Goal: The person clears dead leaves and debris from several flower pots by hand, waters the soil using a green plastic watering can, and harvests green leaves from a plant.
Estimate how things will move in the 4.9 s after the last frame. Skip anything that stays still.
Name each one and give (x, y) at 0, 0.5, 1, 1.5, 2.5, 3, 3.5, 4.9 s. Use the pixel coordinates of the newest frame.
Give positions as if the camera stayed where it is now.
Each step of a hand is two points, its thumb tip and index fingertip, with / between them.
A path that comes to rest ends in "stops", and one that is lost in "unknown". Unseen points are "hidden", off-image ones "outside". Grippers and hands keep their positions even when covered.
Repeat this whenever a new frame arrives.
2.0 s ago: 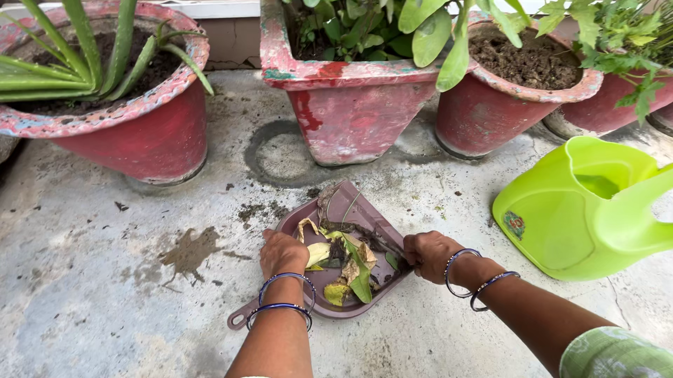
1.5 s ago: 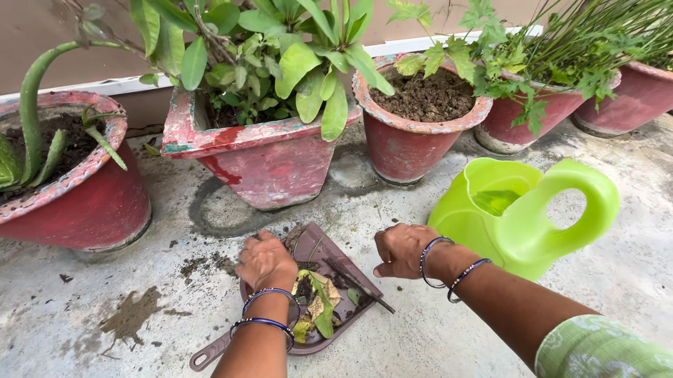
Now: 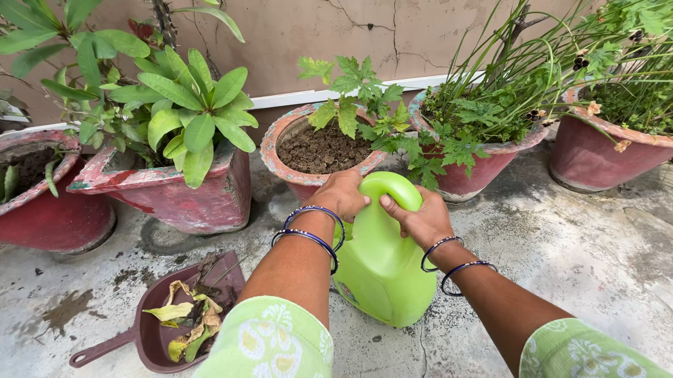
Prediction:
green plastic watering can: (383, 257) (405, 237) (394, 179) (394, 168) (397, 152) (404, 160) (401, 162) (406, 246)
left hand: (368, 200)/(361, 194) (356, 172)/(366, 172) (346, 122)/(358, 125) (351, 151)/(356, 148) (346, 129)/(357, 126) (349, 143)/(355, 144) (351, 133)/(356, 130) (332, 146)/(335, 146)
right hand: (380, 200)/(389, 200) (363, 160)/(387, 147) (336, 90)/(360, 77) (320, 74)/(345, 67) (330, 46)/(357, 53) (330, 68)/(356, 69) (339, 62)/(364, 67) (398, 216)/(404, 213)

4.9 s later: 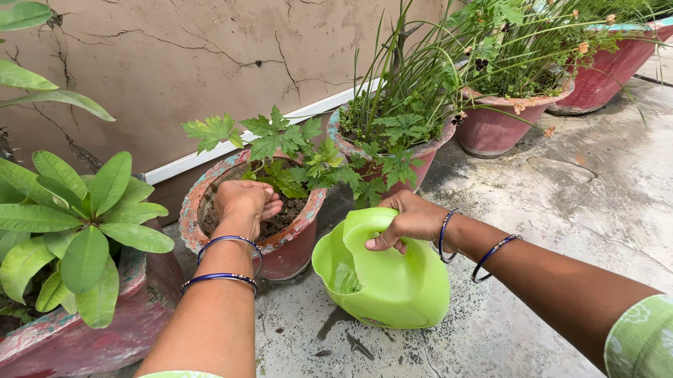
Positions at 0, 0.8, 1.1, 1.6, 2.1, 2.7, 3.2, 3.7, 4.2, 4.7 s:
green plastic watering can: (384, 271) (389, 255) stops
left hand: (267, 190)/(271, 188) (324, 228)/(328, 230) (331, 210)/(335, 223) (315, 203)/(322, 215) (285, 184)/(293, 195) (258, 135)/(261, 142) (240, 140)/(263, 153) (294, 181)/(301, 199) (358, 212)/(358, 216) (333, 196)/(331, 213)
right hand: (368, 248)/(371, 241) (387, 194)/(380, 192) (376, 257)/(380, 267) (383, 273)/(391, 279) (361, 225)/(369, 228) (272, 159)/(277, 150) (252, 155)/(254, 158) (316, 202)/(325, 209) (380, 279)/(389, 276) (377, 260)/(384, 263)

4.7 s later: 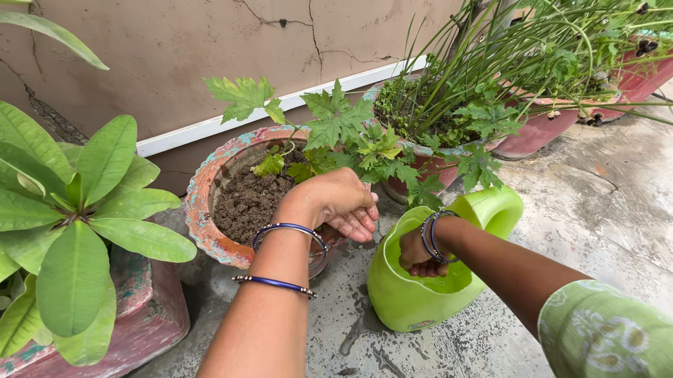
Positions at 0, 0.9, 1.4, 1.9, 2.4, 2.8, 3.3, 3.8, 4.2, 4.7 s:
green plastic watering can: (436, 262) (436, 262) (433, 273) (442, 280) (451, 316) (445, 291) stops
left hand: (376, 199)/(371, 218) (322, 180)/(330, 176) (399, 217)/(402, 218) (411, 225)/(418, 229) (400, 251)/(393, 253) (303, 322)/(314, 315) outside outside outside/(197, 375) outside/(345, 365)
right hand: (407, 272)/(415, 275) (393, 192)/(383, 188) (474, 209)/(447, 186) (487, 233)/(469, 199) (434, 262)/(435, 242) (364, 311)/(350, 290) outside outside outside outside

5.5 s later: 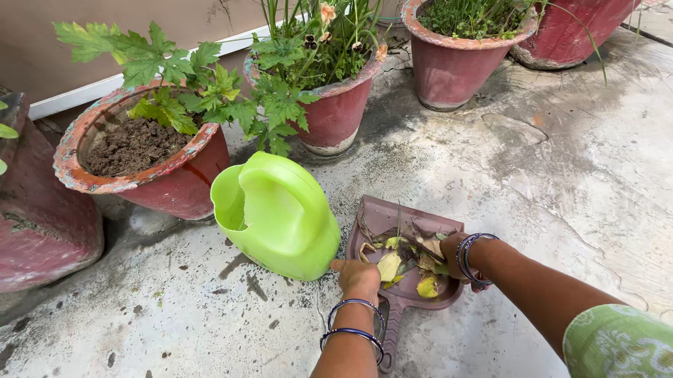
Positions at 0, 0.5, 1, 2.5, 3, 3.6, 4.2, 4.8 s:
green plastic watering can: (276, 217) (276, 217) (266, 222) (194, 215) stops
mauve plastic dustpan with dead leaves: (405, 254) (399, 234) stops
thin rusty metal digging tool: (426, 242) hidden hidden (403, 263) hidden hidden hidden hidden
left hand: (370, 271)/(330, 269) (344, 244)/(345, 234) (319, 207)/(294, 229) (271, 166)/(270, 159) (337, 153)/(337, 137) (334, 133)/(329, 116) (305, 65)/(293, 57) (313, 32)/(306, 26)
right hand: (448, 273)/(464, 277) (419, 258)/(414, 247) (314, 234)/(314, 199) (310, 193)/(316, 179) (376, 155)/(362, 148) (380, 139)/(363, 128) (317, 101)/(308, 83) (306, 93)/(305, 81)

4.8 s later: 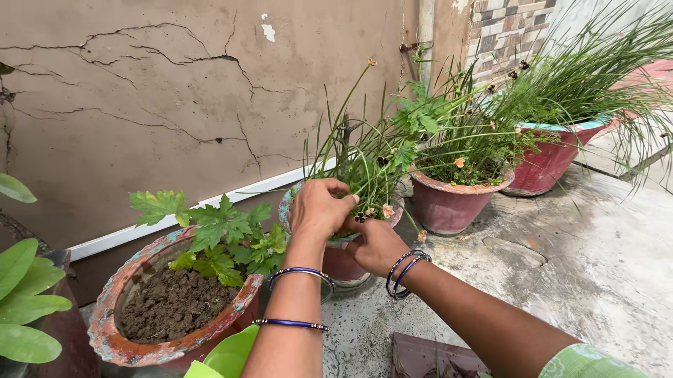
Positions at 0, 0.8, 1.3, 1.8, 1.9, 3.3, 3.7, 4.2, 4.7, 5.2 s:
green vine with lobed leaves: (412, 131) (393, 119) (373, 116) (348, 113) (345, 113) (421, 131) (428, 118) (459, 107) (430, 106) (436, 112)
left hand: (355, 199)/(346, 191) (330, 176)/(329, 175) (310, 171)/(302, 176) (293, 166)/(278, 173) (290, 164)/(277, 172) (401, 208)/(396, 194) (404, 143)/(389, 152) (448, 119)/(438, 120) (410, 138)/(403, 130) (401, 139)/(403, 132)
right hand: (347, 246)/(342, 233) (355, 161)/(340, 176) (328, 160)/(300, 166) (314, 150)/(282, 171) (320, 149)/(291, 173) (404, 206)/(408, 224) (482, 235)/(465, 233) (443, 143)/(429, 140) (425, 153)/(410, 154) (423, 157)/(411, 160)

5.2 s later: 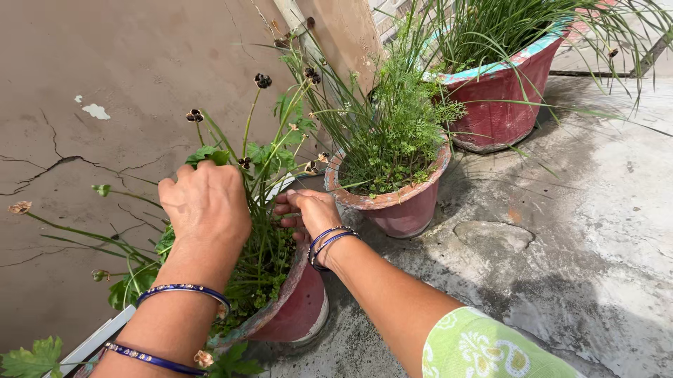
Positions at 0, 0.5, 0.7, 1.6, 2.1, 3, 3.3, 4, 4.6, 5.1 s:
green vine with lobed leaves: (242, 160) (258, 141) (258, 133) (228, 114) (226, 123) (165, 138) (141, 132) (175, 144) (137, 194) (21, 239)
left hand: (224, 203)/(227, 191) (245, 187)/(239, 178) (242, 187)/(236, 179) (195, 166)/(201, 166) (176, 159)/(188, 170) (79, 180)/(102, 187) (65, 180)/(84, 192) (106, 236)/(130, 238) (168, 315)/(182, 294) (34, 338)/(57, 337)
right hand: (290, 193)/(278, 201) (288, 147)/(280, 165) (291, 132)/(278, 155) (277, 119)/(257, 134) (266, 114)/(258, 138) (236, 105)/(216, 107) (200, 109)/(186, 93) (238, 135)/(223, 116) (189, 168)/(156, 141) (80, 214)/(52, 180)

